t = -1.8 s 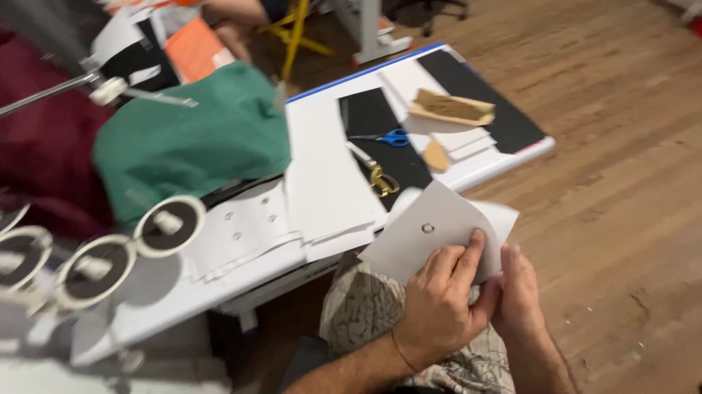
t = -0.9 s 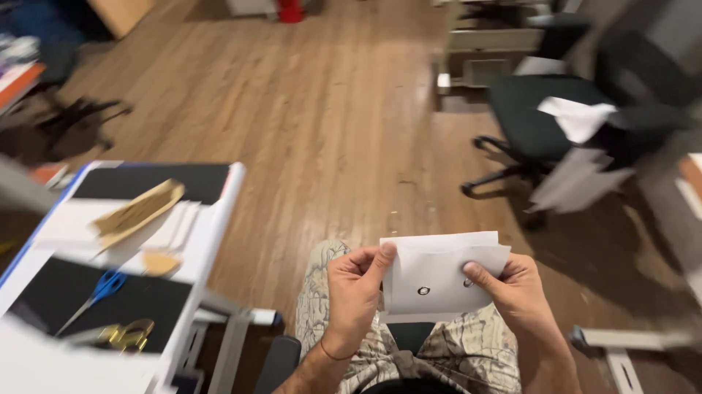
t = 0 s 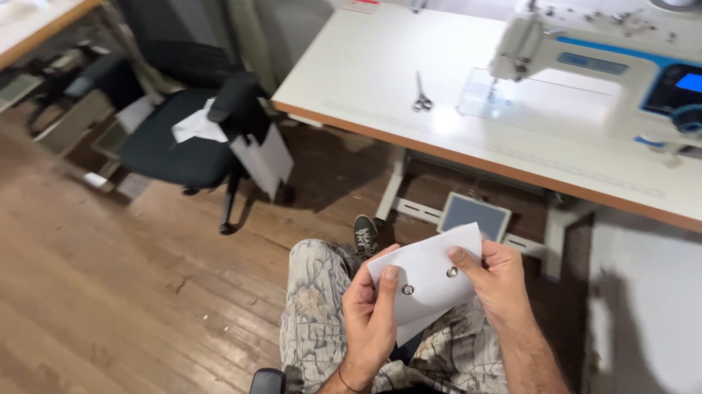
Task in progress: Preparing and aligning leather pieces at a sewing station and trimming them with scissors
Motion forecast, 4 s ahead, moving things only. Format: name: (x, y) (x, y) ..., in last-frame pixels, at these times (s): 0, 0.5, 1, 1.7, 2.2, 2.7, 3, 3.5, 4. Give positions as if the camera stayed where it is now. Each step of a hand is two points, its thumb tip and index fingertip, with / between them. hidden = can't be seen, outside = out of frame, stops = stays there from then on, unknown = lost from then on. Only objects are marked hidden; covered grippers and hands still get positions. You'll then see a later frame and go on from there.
white leather piece with two eyelets: (428, 279) (469, 240) (548, 189) (380, 102) (432, 120) (445, 116) (450, 128) (450, 78) (450, 84)
left hand: (391, 270)/(397, 250) (435, 227)/(436, 214) (489, 204)/(484, 207) (398, 50)/(395, 41) (461, 92)/(456, 96) (456, 107)/(460, 96) (464, 115)/(466, 99) (449, 74)/(452, 56) (468, 91)/(472, 87)
right hand: (451, 250)/(453, 262) (509, 228)/(496, 244) (590, 179)/(587, 180) (430, 111)/(434, 110) (470, 148)/(472, 154) (468, 175)/(475, 179) (484, 196)/(491, 197) (469, 118)/(476, 113) (469, 139)/(476, 135)

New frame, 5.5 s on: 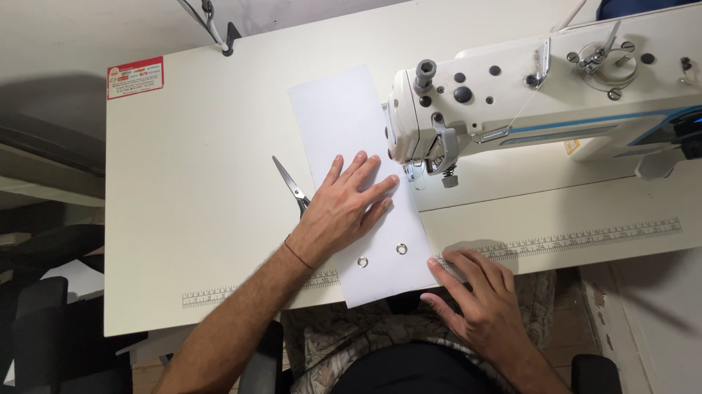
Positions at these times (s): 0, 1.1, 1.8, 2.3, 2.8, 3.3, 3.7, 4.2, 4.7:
white leather piece with two eyelets: (362, 184) (361, 170) (359, 170) (359, 169) (359, 170) (359, 168) (359, 164) (361, 164) (358, 154)
black-handled scissors: (297, 194) (297, 194) (297, 194) (297, 194) (297, 194) (297, 194) (289, 191) (289, 191) (282, 189)
left hand: (388, 202)/(395, 179) (386, 189)/(394, 167) (385, 189)/(393, 166) (396, 213)/(396, 164) (416, 226)/(398, 161) (415, 226)/(397, 163) (413, 221)/(394, 163) (413, 222)/(396, 163) (411, 210)/(390, 152)
right hand: (424, 295)/(431, 263) (415, 292)/(424, 254) (413, 292)/(423, 254) (412, 291)/(422, 253) (440, 291)/(451, 245) (564, 204)/(610, 173) (577, 194)/(609, 176) (576, 201)/(612, 182) (563, 204)/(604, 186)

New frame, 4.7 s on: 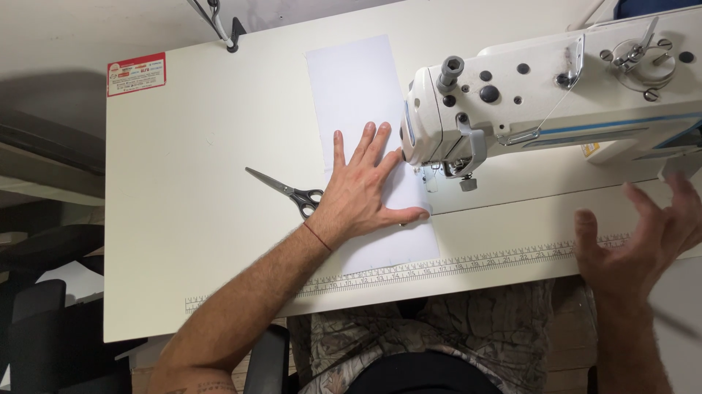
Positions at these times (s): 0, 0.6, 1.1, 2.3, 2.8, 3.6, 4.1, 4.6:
white leather piece with two eyelets: (369, 155) (370, 153) (370, 149) (370, 148) (367, 147) (366, 136) (364, 124) (361, 114)
left hand: (424, 215)/(401, 154) (421, 221)/(404, 147) (422, 218)/(406, 143) (425, 268)/(418, 222) (417, 238)/(413, 188) (416, 223)/(413, 175) (415, 212)/(411, 165) (412, 198)/(405, 153)
right hand: (585, 211)/(628, 192) (574, 195)/(625, 182) (472, 277)/(481, 239) (439, 291)/(438, 240) (437, 289)/(434, 244) (435, 279)/(434, 233) (436, 261)/(431, 219) (436, 249)/(428, 205)

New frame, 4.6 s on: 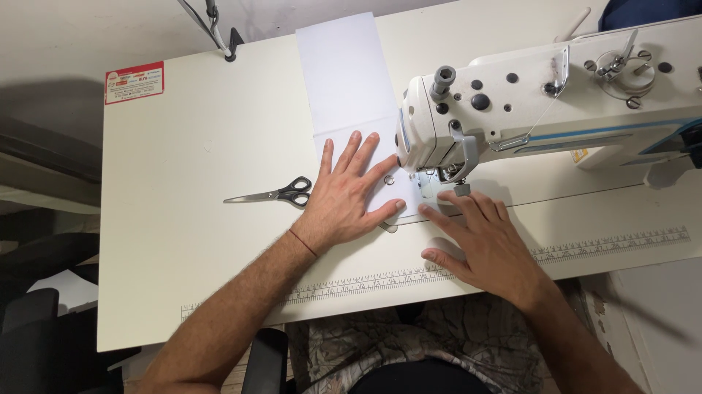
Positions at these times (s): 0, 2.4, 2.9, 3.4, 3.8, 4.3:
white leather piece with two eyelets: (355, 121) (354, 96) (352, 101) (349, 101) (313, 125) (293, 199)
black-handled scissors: (273, 195) (271, 188) (244, 173) (207, 203) (207, 203) (202, 224)
left hand: (405, 202)/(398, 159) (401, 172)/(397, 120) (330, 129)/(317, 94) (323, 125)/(322, 93) (306, 191)/(291, 143) (304, 282)/(296, 230)

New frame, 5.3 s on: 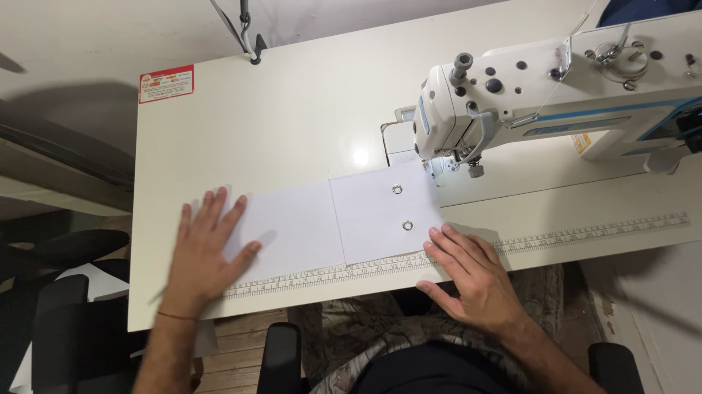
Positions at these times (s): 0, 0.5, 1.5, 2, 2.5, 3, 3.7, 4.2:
white leather piece with two eyelets: (331, 222) (331, 221) (325, 219) (324, 208) (324, 198) (323, 189) (321, 175) (319, 163)
black-handled scissors: (198, 231) (178, 247) stops
left hand: (257, 243)/(244, 196) (246, 239)/(235, 194) (352, 242)/(349, 196) (346, 230)/(345, 182) (346, 218)/(344, 171) (346, 209)/(342, 163) (345, 196)/(340, 152) (344, 185)/(340, 142)
right hand: (419, 282)/(426, 243) (420, 284)/(426, 244) (480, 259)/(488, 230) (482, 252)/(489, 229) (485, 253)/(492, 226) (531, 234)/(542, 206) (421, 230)/(430, 185) (419, 225)/(428, 176)

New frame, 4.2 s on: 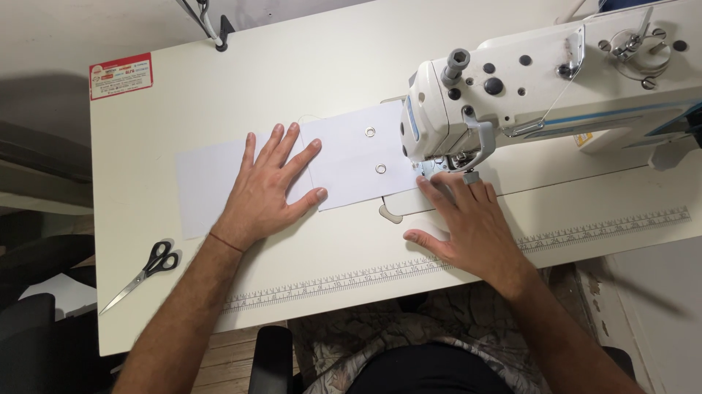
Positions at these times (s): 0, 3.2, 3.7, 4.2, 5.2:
white leather piece with two eyelets: (298, 170) (296, 148) (295, 147) (298, 197) (401, 262)
left hand: (327, 192)/(321, 144) (324, 172)/(319, 123) (319, 170)/(305, 118) (310, 234)/(286, 182) (405, 336)/(391, 283)

